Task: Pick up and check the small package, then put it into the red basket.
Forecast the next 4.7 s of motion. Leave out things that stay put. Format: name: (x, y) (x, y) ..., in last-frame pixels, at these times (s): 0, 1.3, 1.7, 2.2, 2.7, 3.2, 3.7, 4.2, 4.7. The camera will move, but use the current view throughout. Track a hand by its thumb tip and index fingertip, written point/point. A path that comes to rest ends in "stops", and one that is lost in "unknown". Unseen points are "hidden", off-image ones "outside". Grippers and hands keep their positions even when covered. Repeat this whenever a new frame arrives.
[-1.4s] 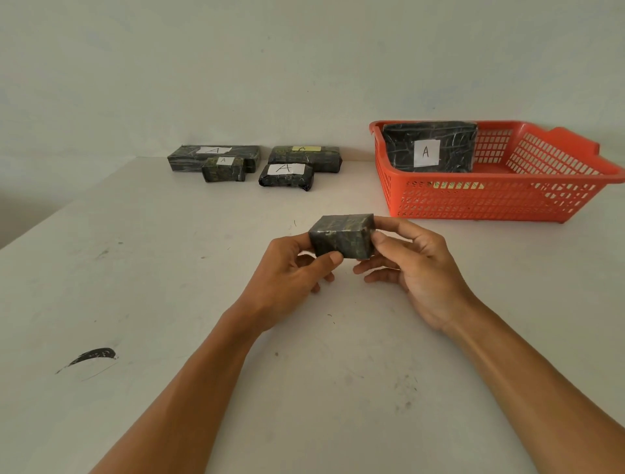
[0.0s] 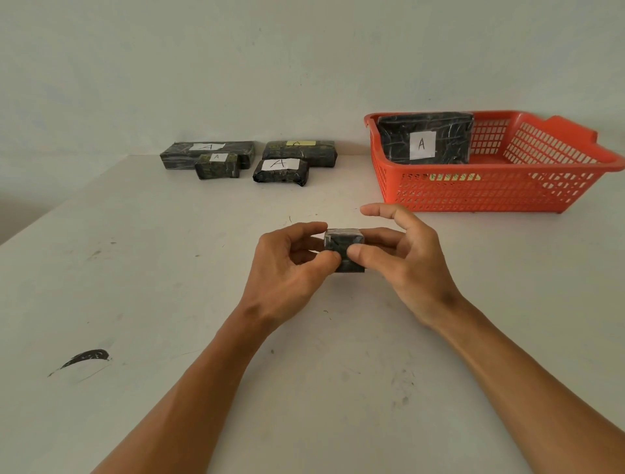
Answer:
small black wrapped package: (345, 250) (345, 242) (337, 242) (341, 233) (342, 243) (343, 244) (346, 239) (339, 245) (334, 231)
left hand: (331, 256)/(328, 223) (327, 247)/(319, 221) (315, 248)/(316, 222) (323, 246)/(320, 226) (329, 251)/(333, 232) (327, 244)/(333, 237) (320, 248)/(335, 231) (324, 240)/(331, 227) (302, 215)/(327, 223)
right hand: (349, 249)/(359, 211) (356, 242)/(358, 218) (354, 244)/(356, 216) (360, 235)/(358, 218) (355, 244)/(344, 220) (352, 245)/(346, 224) (342, 260)/(357, 210) (339, 259)/(361, 199) (339, 257)/(349, 221)

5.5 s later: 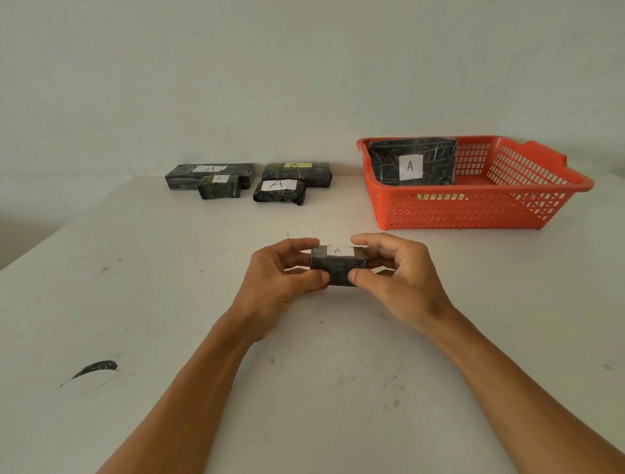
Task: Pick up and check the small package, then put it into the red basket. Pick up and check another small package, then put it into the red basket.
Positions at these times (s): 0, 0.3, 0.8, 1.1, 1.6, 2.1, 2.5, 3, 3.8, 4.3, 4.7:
small black wrapped package: (338, 265) (346, 265) (426, 202) (493, 152) (468, 170) stops
small greenish-black wrapped package: (220, 187) (220, 187) (220, 187) (220, 187) (220, 187) (220, 187) (220, 187) (220, 187) (222, 189) (250, 205) (332, 241)
left hand: (322, 278)/(321, 247) (332, 283)/(331, 246) (391, 213)/(402, 173) (409, 176)/(414, 151) (422, 175)/(428, 165) (416, 166)/(422, 156) (366, 166)/(381, 153) (244, 208)/(248, 198) (196, 223)/(196, 213) (235, 213)/(224, 192) (314, 246)/(309, 231)
right hand: (351, 274)/(350, 239) (361, 276)/(351, 240) (437, 217)/(425, 191) (501, 164)/(484, 139) (482, 167)/(475, 161) (483, 163)/(470, 152) (434, 144)/(426, 127) (283, 193)/(275, 180) (228, 192)/(230, 177) (254, 204)/(251, 185) (338, 249)/(339, 219)

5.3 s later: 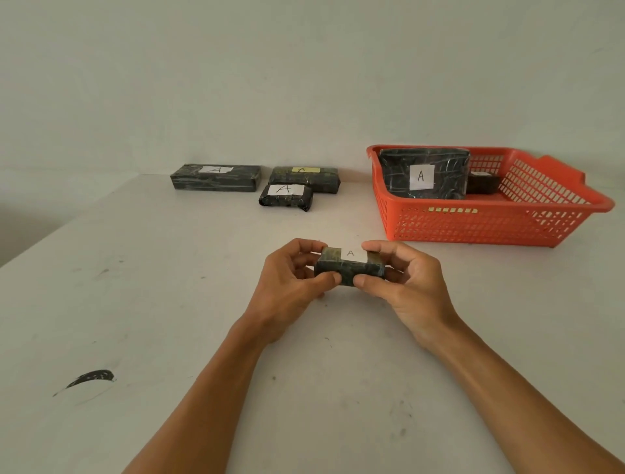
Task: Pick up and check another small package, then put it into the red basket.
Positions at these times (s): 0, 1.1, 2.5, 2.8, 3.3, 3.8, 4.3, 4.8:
small greenish-black wrapped package: (349, 267) (349, 273) (338, 257) (341, 259) (345, 268) (347, 267) stops
left hand: (337, 279)/(329, 252) (338, 288)/(329, 251) (325, 272)/(335, 256) (316, 265)/(341, 250) (325, 269)/(330, 253) (334, 278)/(329, 249) (339, 277)/(338, 256) (332, 276)/(333, 254)
right hand: (354, 283)/(363, 246) (357, 287)/(360, 252) (375, 254)/(369, 244) (364, 265)/(351, 255) (363, 271)/(365, 253) (364, 270)/(368, 250) (364, 276)/(366, 251) (361, 270)/(371, 247)

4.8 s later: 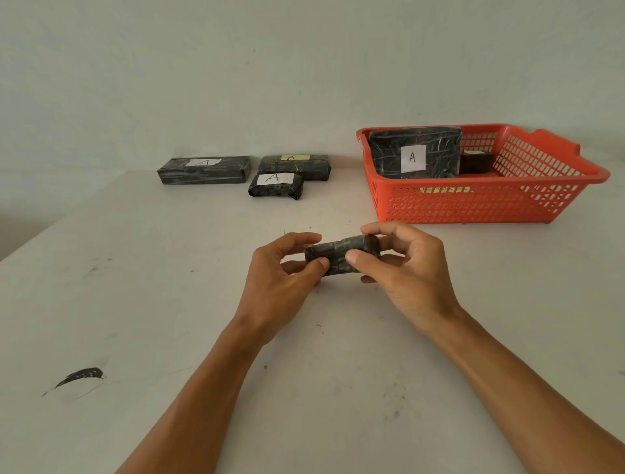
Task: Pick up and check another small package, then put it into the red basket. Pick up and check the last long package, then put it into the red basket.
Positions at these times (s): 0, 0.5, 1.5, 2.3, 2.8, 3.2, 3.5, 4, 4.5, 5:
small greenish-black wrapped package: (342, 254) (333, 249) (339, 253) (493, 143) (490, 170) (477, 169) (480, 167) stops
left hand: (322, 262)/(322, 240) (322, 275)/(310, 225) (311, 259)/(343, 236) (429, 170)/(433, 149) (444, 182)/(437, 188) (445, 183)/(439, 188) (447, 184)/(442, 184) (429, 166)/(428, 151) (323, 177)/(324, 162) (201, 207)/(201, 196)
right hand: (351, 254)/(361, 231) (355, 257)/(347, 230) (355, 267)/(341, 219) (505, 159)/(501, 126) (514, 170)/(498, 168) (499, 168)/(489, 160) (506, 165)/(489, 154) (489, 164)/(479, 133) (355, 167)/(348, 140) (247, 192)/(244, 176)

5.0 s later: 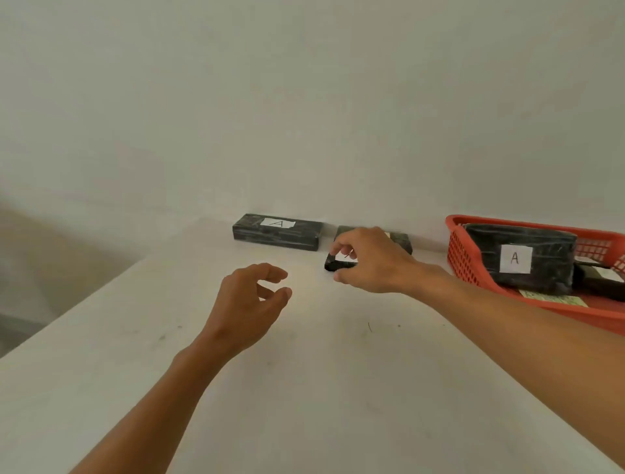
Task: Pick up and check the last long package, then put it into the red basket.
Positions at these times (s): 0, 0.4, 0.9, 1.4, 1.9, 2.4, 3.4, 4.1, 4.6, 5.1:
long black wrapped package: (277, 231) (277, 231) (271, 237) (275, 235) (381, 321) (423, 362) (420, 357) (418, 360) (416, 364) (419, 370)
left hand: (288, 287)/(287, 273) (256, 280)/(257, 272) (246, 276)/(248, 269) (210, 254)/(222, 266) (318, 333)/(310, 314) (416, 372)/(348, 316) (396, 341)/(351, 317) (365, 326)/(351, 326) (417, 345)/(355, 329) (418, 348)/(356, 334)
right hand: (335, 274)/(331, 255) (305, 245)/(303, 227) (275, 257)/(299, 239) (285, 270)/(307, 237) (421, 394)/(436, 271) (433, 371)/(494, 323) (463, 356)/(489, 332) (500, 341)/(494, 344) (498, 346)/(492, 342) (456, 357)/(491, 344)

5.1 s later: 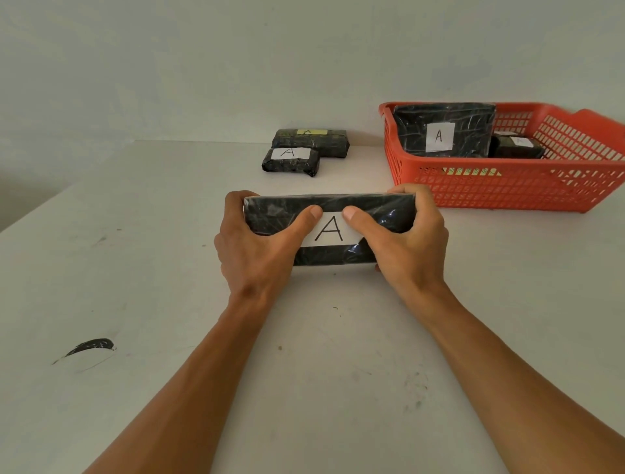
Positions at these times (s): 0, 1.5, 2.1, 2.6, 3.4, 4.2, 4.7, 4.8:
long black wrapped package: (330, 229) (331, 219) (332, 219) (325, 219) (342, 214) (342, 222) (339, 215) (335, 214)
left hand: (315, 201)/(267, 201) (299, 233)/(287, 205) (310, 234)/(284, 199) (297, 234)/(285, 210) (306, 235)/(278, 192) (311, 223)/(271, 194) (280, 210)/(287, 205) (276, 210)/(284, 205)
right hand: (349, 204)/(385, 195) (361, 226)/(382, 191) (340, 233)/(385, 191) (374, 237)/(384, 184) (387, 195)/(385, 194) (354, 215)/(393, 197) (392, 212)/(387, 197) (396, 213)/(385, 195)

